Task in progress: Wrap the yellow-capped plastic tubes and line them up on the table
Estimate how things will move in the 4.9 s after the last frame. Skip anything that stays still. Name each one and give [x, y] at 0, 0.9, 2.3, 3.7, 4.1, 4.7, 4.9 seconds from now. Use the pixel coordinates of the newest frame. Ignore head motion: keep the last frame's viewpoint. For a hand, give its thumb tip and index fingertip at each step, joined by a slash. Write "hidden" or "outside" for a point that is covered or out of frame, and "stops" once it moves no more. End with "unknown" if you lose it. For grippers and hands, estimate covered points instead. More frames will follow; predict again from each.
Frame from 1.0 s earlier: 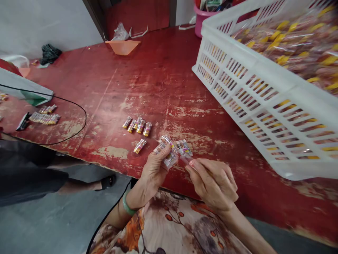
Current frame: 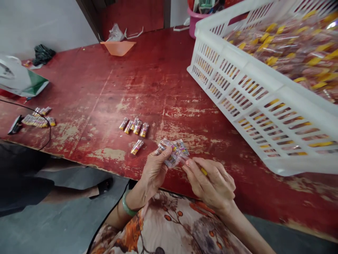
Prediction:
yellow-capped plastic tube: [193, 165] [183, 163] [176, 157] [152, 139] stops
bunch of printed plastic sleeves: [168, 152] [168, 151] [167, 165] [132, 153] [153, 149] [155, 154] [150, 153]
left hand: [173, 147]/[173, 146] [180, 154]/[179, 149] [179, 163]/[180, 162] [133, 148]/[139, 147] [157, 149]/[159, 147] [159, 154]/[156, 155] unknown
right hand: [187, 167]/[187, 162] [181, 173]/[183, 160] [184, 170]/[183, 161] unknown

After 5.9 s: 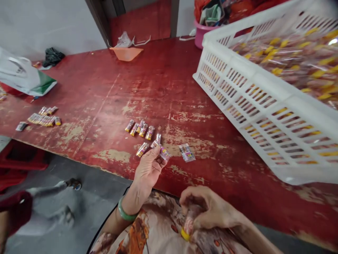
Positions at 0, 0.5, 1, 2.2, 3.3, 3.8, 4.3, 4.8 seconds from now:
yellow-capped plastic tube: [190, 224] [214, 177] [206, 175] [196, 168] [167, 152] stops
bunch of printed plastic sleeves: [161, 152] [177, 154] [179, 155] hidden hidden [183, 147] [181, 143] [175, 149]
left hand: [160, 146]/[157, 149] [177, 151]/[174, 150] [178, 150]/[177, 150] [190, 169]/[188, 166] [184, 150]/[183, 150] [189, 148]/[183, 143] [194, 147]/[184, 137] [189, 151]/[182, 146]
right hand: [190, 224]/[182, 210] [199, 180]/[197, 164] [193, 174]/[198, 164] [189, 180]/[195, 172] unknown

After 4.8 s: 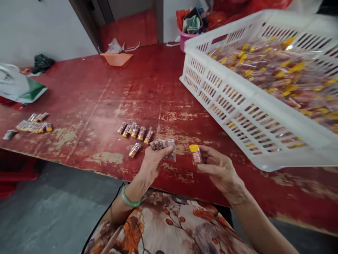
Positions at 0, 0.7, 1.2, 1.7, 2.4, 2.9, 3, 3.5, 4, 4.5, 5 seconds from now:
yellow-capped plastic tube: [196, 155] [180, 161] [183, 164] [183, 161] [183, 161] [198, 164] [195, 162] [193, 168] [187, 164] [178, 163] [180, 155]
bunch of printed plastic sleeves: [163, 146] [157, 146] [158, 144] [162, 145] [165, 151] [166, 151] [165, 152] [164, 153] [163, 153] [162, 150] [167, 159]
left hand: [174, 147]/[169, 143] [164, 140]/[160, 140] [164, 137]/[161, 138] [166, 139]/[166, 139] [174, 150]/[171, 146] [170, 147]/[167, 148] [170, 147]/[167, 149] [167, 147]/[165, 148] [169, 148]/[168, 148] [172, 151]/[171, 149] [186, 166]/[180, 158]
right hand: [198, 165]/[194, 147] [180, 164]/[189, 158] [179, 168]/[189, 168] [180, 167]/[188, 167] [179, 154]/[181, 157] [199, 165]/[204, 160] [197, 166]/[202, 161] [191, 173]/[198, 169] [185, 169]/[192, 164] [177, 174]/[179, 166] [182, 164]/[186, 163]

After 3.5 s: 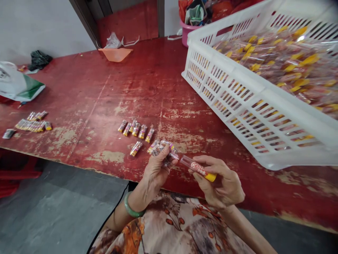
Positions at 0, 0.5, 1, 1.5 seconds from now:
yellow-capped plastic tube: [198, 169] [191, 164] [181, 163] [184, 155]
left hand: [170, 146]/[167, 147] [172, 147]/[171, 147] [175, 151]/[174, 148] [190, 166]/[183, 158]
right hand: [196, 173]/[203, 170] [188, 169]/[196, 165] [180, 174]/[182, 166] [185, 164]/[190, 163]

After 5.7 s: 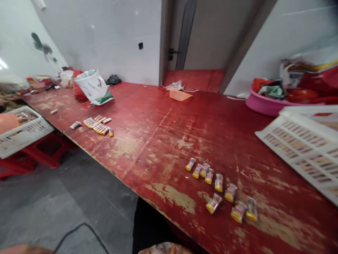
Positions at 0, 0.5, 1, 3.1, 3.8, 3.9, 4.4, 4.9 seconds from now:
yellow-capped plastic tube: [231, 192] [231, 192] [231, 192] [231, 192] [226, 185] [222, 182] [187, 157] hidden
yellow-capped plastic tube: [239, 211] [239, 211] [239, 211] [239, 211] [227, 199] [222, 195] [189, 167] [143, 138]
yellow-capped plastic tube: [251, 209] [251, 209] [251, 209] [251, 209] [233, 190] hidden hidden hidden
bunch of printed plastic sleeves: hidden [152, 157] [130, 167] [173, 181] hidden hidden hidden hidden
group of wrapped yellow-capped tubes: [206, 176] [206, 176] [206, 176] [206, 176] [211, 174] [209, 173] [179, 153] [137, 131]

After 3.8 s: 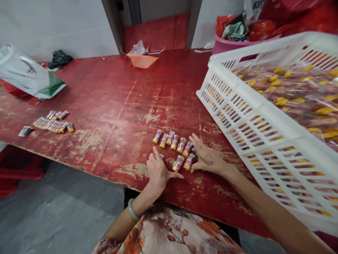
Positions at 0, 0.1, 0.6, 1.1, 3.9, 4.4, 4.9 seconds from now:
white plastic crate of tubes: [280, 120] [280, 120] [280, 120] hidden [166, 116] [142, 105] [127, 98]
yellow-capped plastic tube: [187, 149] [184, 147] [153, 134] hidden hidden hidden hidden
yellow-capped plastic tube: [189, 162] [185, 159] [155, 143] [109, 127] hidden hidden hidden
group of wrapped yellow-capped tubes: [173, 144] [172, 143] [143, 132] [98, 122] [73, 111] stops
left hand: [181, 177]/[155, 148] [180, 173]/[153, 146] [151, 152]/[129, 133] [106, 134]/[86, 125] [76, 142]/[83, 138] [78, 149]/[87, 148] [73, 127]/[84, 131]
right hand: [190, 169]/[191, 137] [186, 167]/[186, 134] [157, 148]/[149, 123] [112, 132]/[102, 114] [138, 128]/[141, 133] unknown

